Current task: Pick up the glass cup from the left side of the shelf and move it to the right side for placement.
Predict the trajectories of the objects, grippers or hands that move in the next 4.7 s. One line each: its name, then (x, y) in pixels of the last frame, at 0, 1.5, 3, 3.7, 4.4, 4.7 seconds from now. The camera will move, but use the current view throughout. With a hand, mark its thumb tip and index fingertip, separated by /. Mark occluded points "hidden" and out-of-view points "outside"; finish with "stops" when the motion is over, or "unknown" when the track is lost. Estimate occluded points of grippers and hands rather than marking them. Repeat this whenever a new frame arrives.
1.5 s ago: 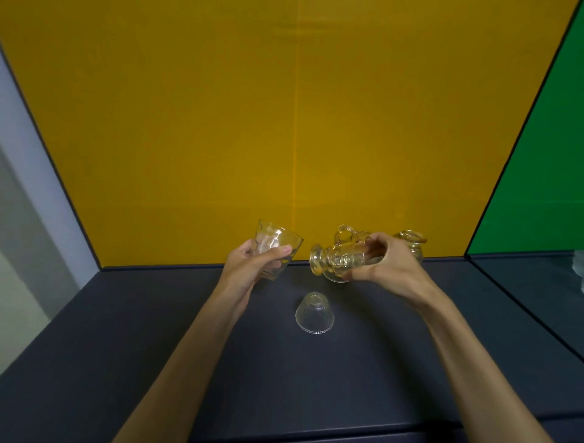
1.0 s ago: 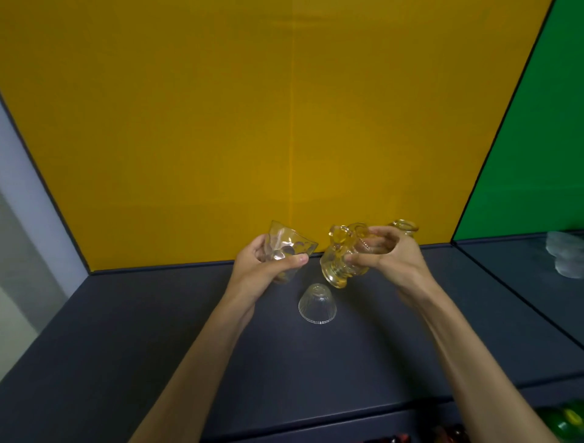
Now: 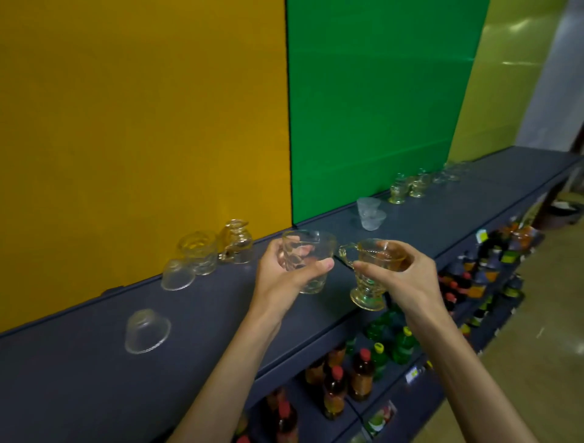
clear glass tumbler: (308, 260) (494, 167) (482, 145) (480, 169) (487, 172) hidden
amber footed glass mug: (374, 272) (518, 195) (445, 189) stops
left hand: (328, 263)/(303, 242) (510, 165)/(478, 162) (484, 147)/(465, 140) (485, 170)/(463, 166) (492, 167)/(468, 159) (500, 153)/(481, 151)
right hand: (353, 266)/(372, 247) (518, 189)/(521, 179) (473, 169)/(462, 165) (491, 159)/(483, 154) (490, 159)/(480, 155) (490, 158)/(478, 154)

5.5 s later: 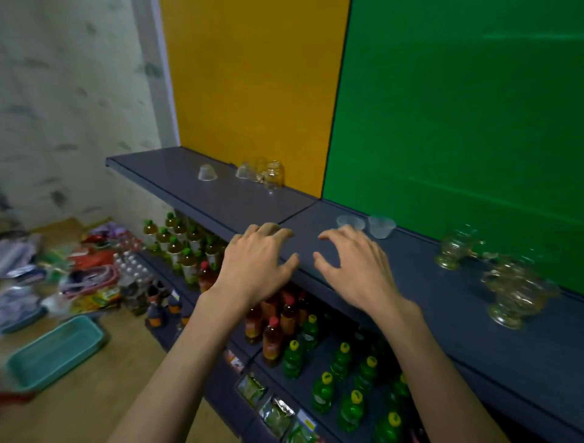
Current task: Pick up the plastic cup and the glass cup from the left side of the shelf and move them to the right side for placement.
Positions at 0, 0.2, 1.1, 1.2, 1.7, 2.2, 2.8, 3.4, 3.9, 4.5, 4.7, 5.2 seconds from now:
small ribbed plastic cup: (207, 173) (207, 173) (207, 173) (207, 173) (207, 173) (207, 173) (206, 178) (204, 142) (197, 137) (201, 144) (202, 145) (204, 153)
clear glass tumbler: (258, 170) (258, 170) (258, 170) (258, 170) (258, 170) (258, 170) (258, 170) (258, 170) (255, 172) (243, 160) (231, 158) (225, 168)
left hand: (299, 251)/(292, 228) (249, 239)/(243, 217) (167, 171)/(167, 161) (165, 168)/(165, 158) (152, 161)/(159, 153) (184, 165)/(193, 156) (202, 179)/(210, 171) (196, 138)/(209, 136) (188, 136)/(204, 133) (194, 147)/(204, 137) (195, 148)/(204, 138) (195, 157)/(208, 145)
right hand: (313, 249)/(320, 231) (264, 237)/(271, 223) (175, 172)/(181, 167) (174, 170)/(180, 165) (167, 158)/(173, 154) (195, 166)/(205, 163) (225, 164)/(231, 164) (231, 160)/(249, 153) (232, 160)/(251, 159) (216, 149)/(237, 144) (204, 144)/(226, 142) (198, 150)/(216, 146)

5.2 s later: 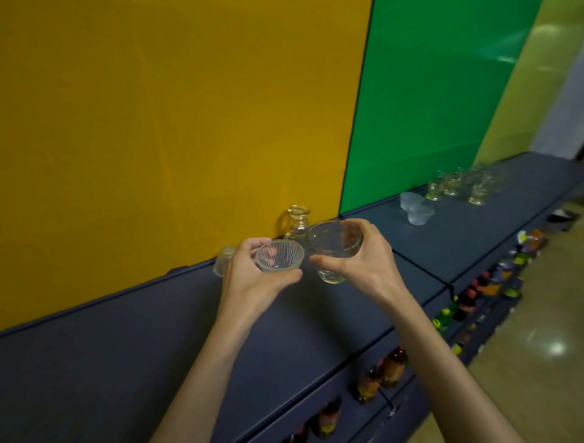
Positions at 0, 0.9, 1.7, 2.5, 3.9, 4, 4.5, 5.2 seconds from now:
small ribbed plastic cup: (278, 258) (499, 232) (421, 226) stops
clear glass tumbler: (334, 249) (561, 260) (524, 212) (583, 189) (530, 173) (530, 173) (555, 166) hidden
left hand: (301, 274)/(272, 242) (529, 243)/(495, 217) (442, 228)/(411, 220) (566, 190)/(545, 181) (538, 176)/(521, 170) (539, 175)/(522, 169) (555, 179)/(539, 174) outside
right hand: (311, 256)/(338, 225) (562, 268)/(572, 233) (524, 218)/(522, 196) outside/(576, 175) (526, 179)/(514, 167) (526, 179)/(512, 166) (553, 170)/(537, 164) outside

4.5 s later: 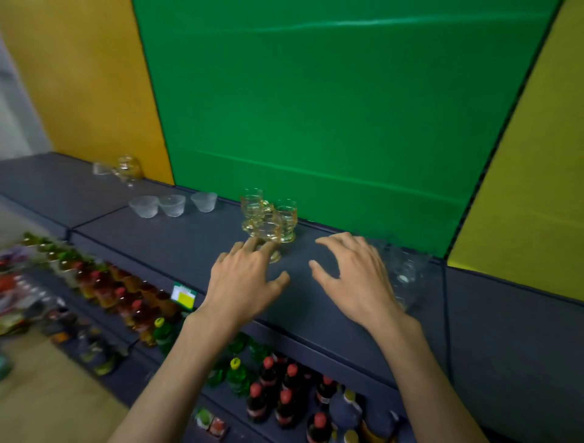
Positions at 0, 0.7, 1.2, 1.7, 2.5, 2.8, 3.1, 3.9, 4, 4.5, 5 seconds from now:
small ribbed plastic cup: (101, 168) (101, 168) (101, 168) (101, 168) (101, 168) (101, 168) (100, 171) (90, 153) (87, 152) (77, 149) (70, 149)
amber footed glass mug: (128, 170) (128, 170) (128, 170) (128, 170) (128, 170) (128, 170) (128, 170) (127, 172) (128, 172) (104, 162) (75, 148)
left hand: (288, 269)/(279, 243) (12, 272)/(11, 247) outside outside (59, 164)/(70, 155) (74, 164)/(84, 154) (85, 167)/(90, 161) (70, 146)/(82, 148) (69, 147)/(78, 144) (56, 145)/(72, 141) (45, 146)/(64, 140)
right hand: (311, 258)/(317, 236) (24, 264)/(36, 243) outside outside/(5, 176) (68, 164)/(79, 159) (72, 165)/(83, 162) (87, 170)/(97, 170) (107, 173)/(126, 173) (108, 173)/(126, 171) (85, 163)/(105, 160) (49, 138)/(82, 136)

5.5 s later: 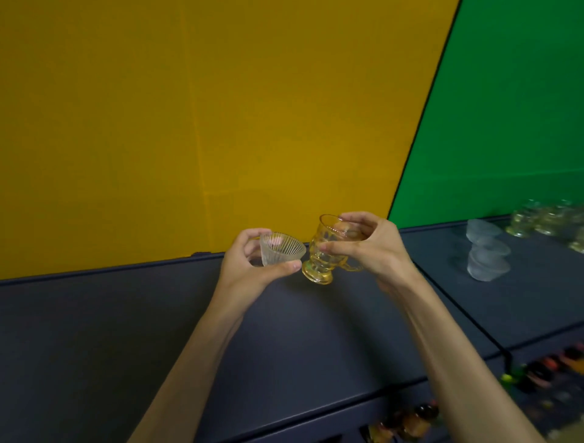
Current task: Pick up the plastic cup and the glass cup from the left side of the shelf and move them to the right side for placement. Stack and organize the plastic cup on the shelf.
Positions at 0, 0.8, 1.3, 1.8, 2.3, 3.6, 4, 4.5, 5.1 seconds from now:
small ribbed plastic cup: (281, 251) (562, 312) outside (555, 261) (531, 257) hidden (527, 260) stops
amber footed glass mug: (332, 248) outside outside outside outside (569, 233) stops
left hand: (300, 265)/(274, 232) outside/(558, 294) outside outside/(548, 249) (563, 262)/(527, 251) outside/(557, 221) outside/(574, 220) outside/(582, 246) (553, 272)/(510, 244)
right hand: (320, 249)/(338, 220) outside outside outside outside (583, 232)/(566, 208) outside outside (557, 253)/(540, 239)

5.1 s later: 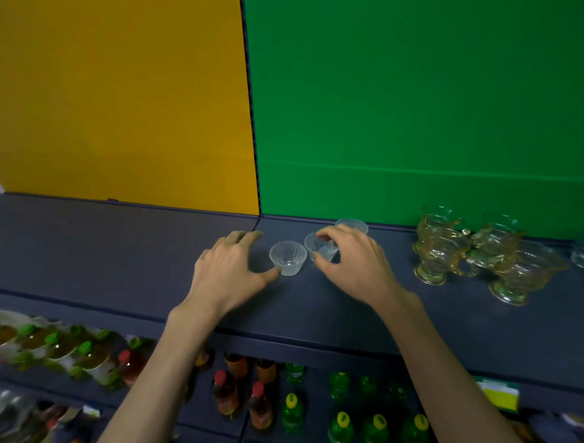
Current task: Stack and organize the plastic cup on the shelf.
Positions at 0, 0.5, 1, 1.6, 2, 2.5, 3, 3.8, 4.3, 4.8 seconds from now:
small ribbed plastic cup: (287, 258) (288, 257) (285, 241) (280, 228) (290, 230) stops
small ribbed plastic cup: (355, 268) (355, 268) (355, 268) (355, 268) (355, 268) (355, 268) (355, 268) (361, 266) (339, 205) (354, 229)
small ribbed plastic cup: (320, 247) (320, 247) (317, 246) (312, 230) (296, 207) (288, 222) stops
left hand: (281, 265)/(260, 227) (295, 274)/(276, 221) (287, 249)/(277, 228) (287, 236)/(275, 213) (296, 244)/(285, 221) (295, 240)/(285, 220) (287, 235)/(275, 204) (367, 278)/(356, 245) (352, 214)/(330, 193) (366, 239)/(343, 220)
right hand: (315, 251)/(317, 234) (308, 250)/(321, 227) (306, 257)/(318, 221) (302, 243)/(314, 213) (286, 218)/(300, 186) (277, 230)/(292, 205) (292, 222)/(307, 199) (361, 231)/(372, 214) (370, 224)/(377, 205) (364, 223)/(372, 203)

